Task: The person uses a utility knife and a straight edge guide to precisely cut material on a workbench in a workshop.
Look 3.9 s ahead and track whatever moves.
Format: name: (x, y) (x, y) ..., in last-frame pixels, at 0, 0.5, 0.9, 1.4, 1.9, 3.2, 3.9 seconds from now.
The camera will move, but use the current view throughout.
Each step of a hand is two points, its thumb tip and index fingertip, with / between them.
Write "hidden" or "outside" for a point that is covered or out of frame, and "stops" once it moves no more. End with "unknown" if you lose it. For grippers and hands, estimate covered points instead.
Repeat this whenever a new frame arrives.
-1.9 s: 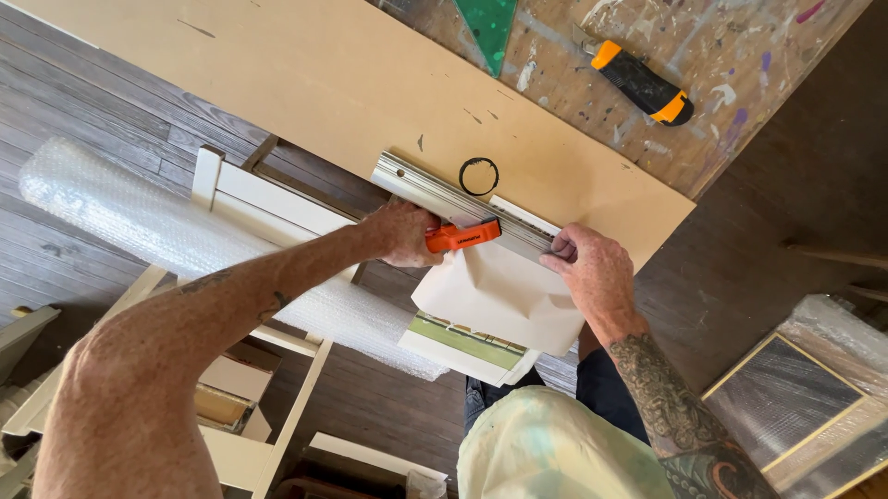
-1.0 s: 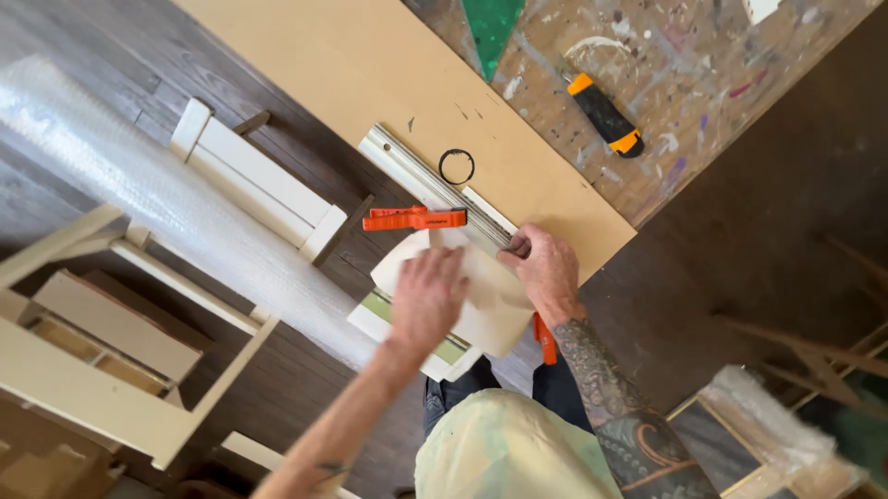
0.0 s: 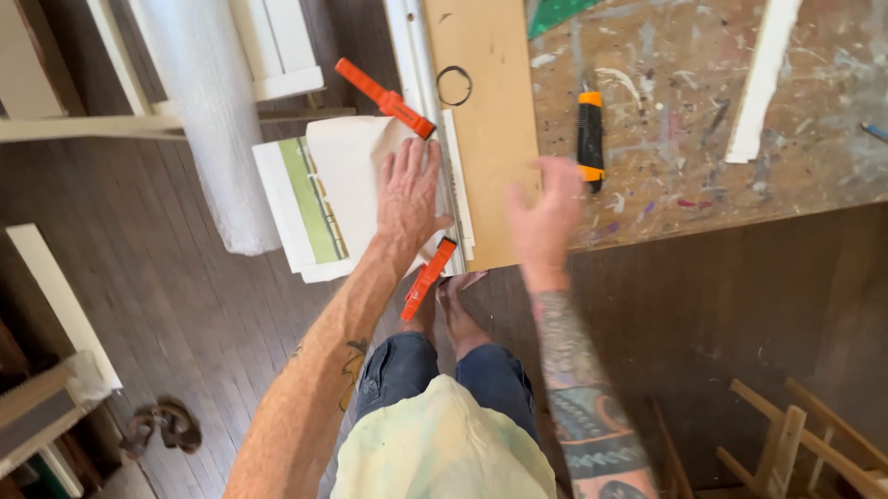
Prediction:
yellow and black utility knife: (591, 136) (573, 138) (455, 162) (444, 154) (449, 157) (452, 174) (458, 211)
left hand: (451, 226)/(435, 145) (447, 222)/(433, 145) (451, 217)/(431, 144) (439, 189)/(431, 138) (437, 188)/(433, 135) (450, 212)/(436, 137) (455, 224)/(439, 139)
right hand: (511, 182)/(532, 161) (551, 163)/(572, 137) (451, 176)/(467, 138) (443, 182)/(446, 134) (446, 188)/(454, 138) (454, 207)/(458, 162) (459, 242)/(465, 197)

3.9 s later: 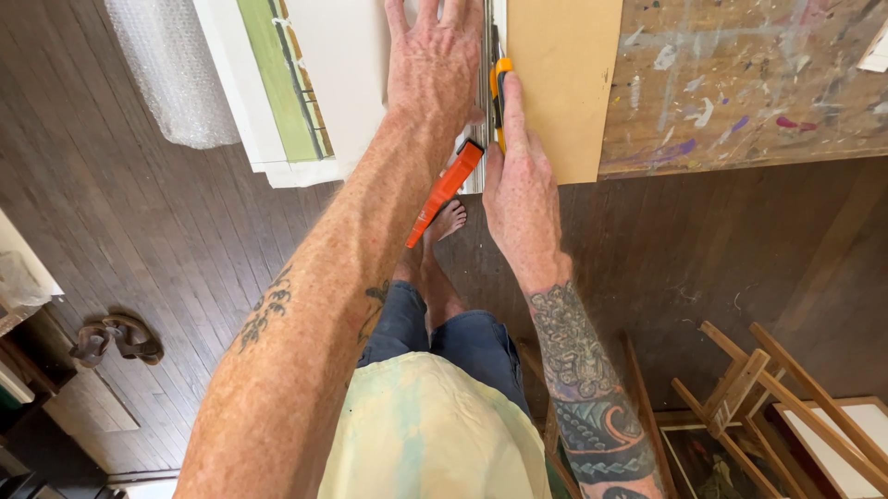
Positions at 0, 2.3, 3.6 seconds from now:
yellow and black utility knife: (498, 101) (520, 242) (495, 7)
left hand: (480, 124)/outside (480, 124)/outside (473, 72)/outside
right hand: (494, 149)/(517, 77) (509, 269)/(532, 212) (494, 53)/outside

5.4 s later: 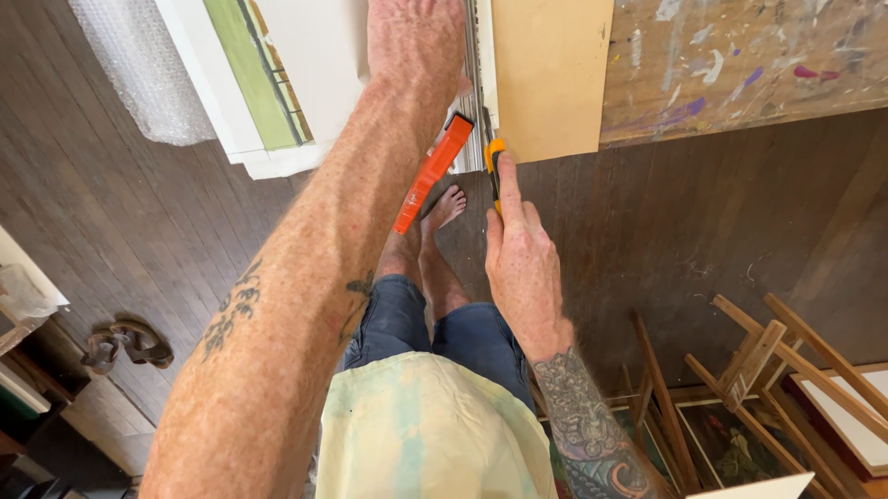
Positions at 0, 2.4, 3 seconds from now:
yellow and black utility knife: (494, 177) (529, 182) outside
right hand: (493, 216)/(503, 157) (518, 214)/(540, 149) outside

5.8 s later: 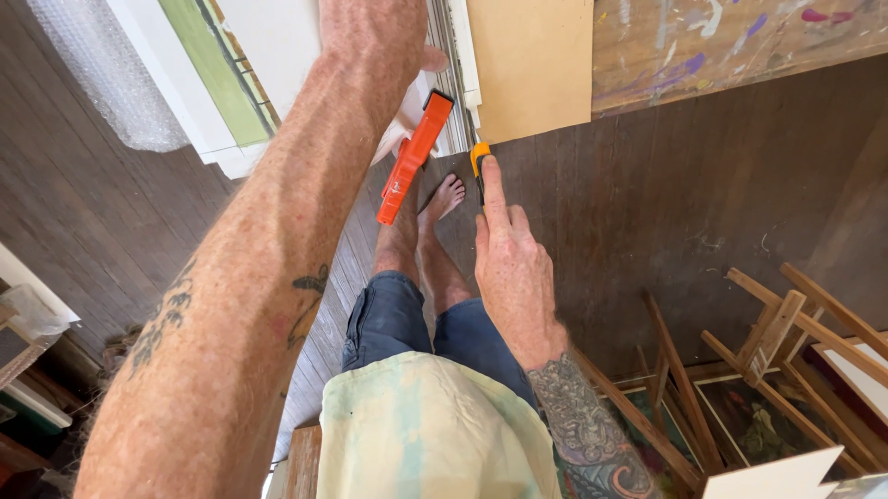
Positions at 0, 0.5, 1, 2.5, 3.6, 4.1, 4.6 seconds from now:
yellow and black utility knife: (480, 175) (486, 189) (510, 80) outside (452, 54) (473, 137) (481, 178)
right hand: (478, 225)/(491, 165) (483, 241)/(494, 178) (502, 124)/(521, 36) outside (469, 113)/(461, 21) (483, 183)/(478, 115) (487, 215)/(496, 140)

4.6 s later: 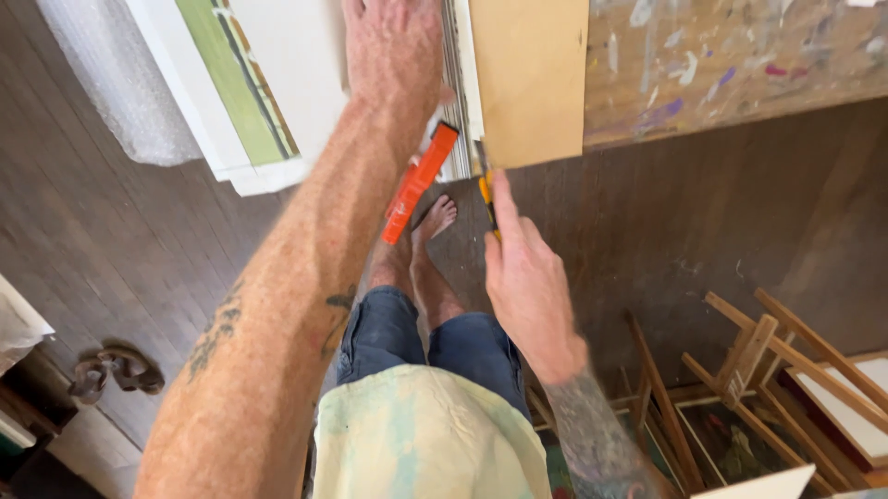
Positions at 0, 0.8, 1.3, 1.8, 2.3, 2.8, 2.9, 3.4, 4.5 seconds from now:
yellow and black utility knife: (488, 204) outside outside (455, 52) (473, 147) (483, 209) (495, 218) outside outside
left hand: (456, 105)/outside (440, 26)/outside (450, 21)/outside (451, 109)/outside (453, 108)/outside (455, 106)/outside (455, 101)/outside (445, 49)/outside (441, 41)/(445, 15)
right hand: (492, 238)/(503, 170) (455, 13)/outside (454, 19)/outside (465, 103)/(470, 9) (474, 190)/(483, 119) (482, 246)/(493, 182) (491, 239)/(507, 174) (469, 18)/outside (457, 17)/outside

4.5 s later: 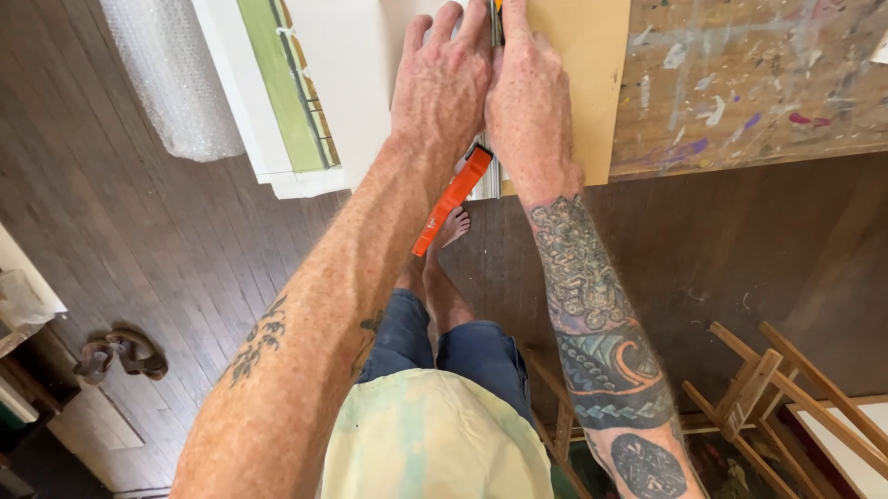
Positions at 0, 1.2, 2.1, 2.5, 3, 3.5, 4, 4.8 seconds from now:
yellow and black utility knife: (497, 19) (511, 212) (503, 4) (502, 4) (501, 18) (506, 120) (510, 213) outside
left hand: (482, 70)/(487, 45) (484, 112)/(475, 60) (485, 66)/(491, 47) (482, 76)/(492, 36) (477, 70)/(485, 34) (470, 87)/(479, 32) (489, 117)/(478, 52) (485, 73)/(490, 30)
right hand: (503, 53)/outside (509, 252)/(522, 192) (508, 44)/outside (506, 45)/outside (506, 56)/outside (508, 166)/(519, 91) (512, 254)/(521, 192) (508, 37)/outside

